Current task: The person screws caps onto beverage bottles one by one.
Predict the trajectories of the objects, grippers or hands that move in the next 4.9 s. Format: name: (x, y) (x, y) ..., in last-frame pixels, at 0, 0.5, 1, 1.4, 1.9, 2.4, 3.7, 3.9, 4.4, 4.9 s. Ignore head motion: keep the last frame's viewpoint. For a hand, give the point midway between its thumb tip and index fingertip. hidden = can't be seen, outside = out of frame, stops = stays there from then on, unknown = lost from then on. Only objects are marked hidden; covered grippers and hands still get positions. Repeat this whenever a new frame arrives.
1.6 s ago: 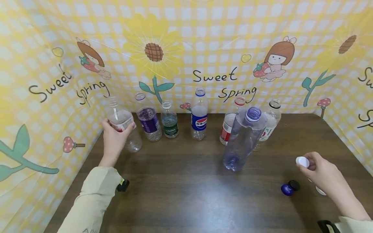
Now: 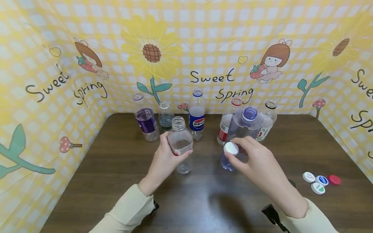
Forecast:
clear bottle with red and white label: (181, 145) (199, 153) (206, 156) stops
plain white bottle cap: (231, 149) (218, 137) (210, 132) (209, 133) (209, 133) (208, 135) stops
left hand: (175, 142) (194, 149) (201, 153) stops
right hand: (222, 150) (209, 136) (202, 132) (201, 133) (201, 135) (200, 137) stops

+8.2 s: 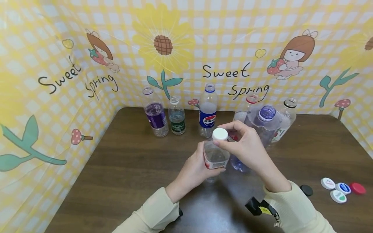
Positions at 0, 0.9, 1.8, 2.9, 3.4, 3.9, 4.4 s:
clear bottle with red and white label: (216, 156) (215, 156) (194, 147) (120, 122) stops
plain white bottle cap: (220, 135) (220, 135) (192, 122) (107, 99) stops
left hand: (209, 154) (207, 154) (187, 145) (114, 122) (113, 121) (106, 119) (128, 117)
right hand: (210, 135) (210, 135) (232, 154) (289, 191) (290, 192) (288, 191) (290, 188)

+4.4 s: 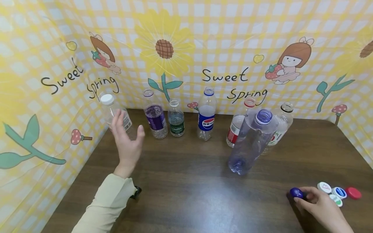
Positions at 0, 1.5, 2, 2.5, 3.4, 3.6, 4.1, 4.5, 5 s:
clear bottle with purple label: (156, 116) (155, 119) (156, 125) (170, 138) (199, 157) (203, 159) (210, 163) stops
purple bottle cap: (297, 194) (300, 183) (300, 176) (293, 169) (260, 163) (254, 161) (242, 156) (235, 145) (219, 140)
left hand: (128, 118) (145, 106) (148, 113) (163, 126) (196, 146) (200, 148) (207, 153) stops
right hand: (287, 192) (289, 181) (290, 174) (282, 166) (249, 160) (244, 159) (232, 153) (224, 143) (209, 138)

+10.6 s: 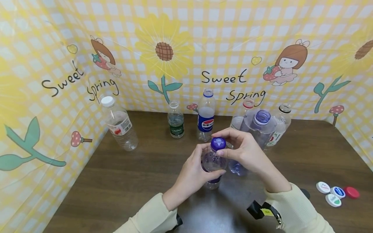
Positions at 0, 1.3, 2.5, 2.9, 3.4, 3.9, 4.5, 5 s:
clear bottle with purple label: (214, 164) (213, 164) (213, 164) (209, 161) (180, 143) (154, 127) (151, 123) (150, 122)
purple bottle cap: (219, 144) (218, 143) (216, 142) (210, 137) (174, 118) (146, 104) (143, 98) (142, 99)
left hand: (211, 157) (211, 156) (208, 155) (203, 150) (172, 135) (146, 120) (143, 114) (141, 114)
right hand: (208, 143) (210, 142) (209, 142) (222, 140) (292, 143) (314, 156) unknown

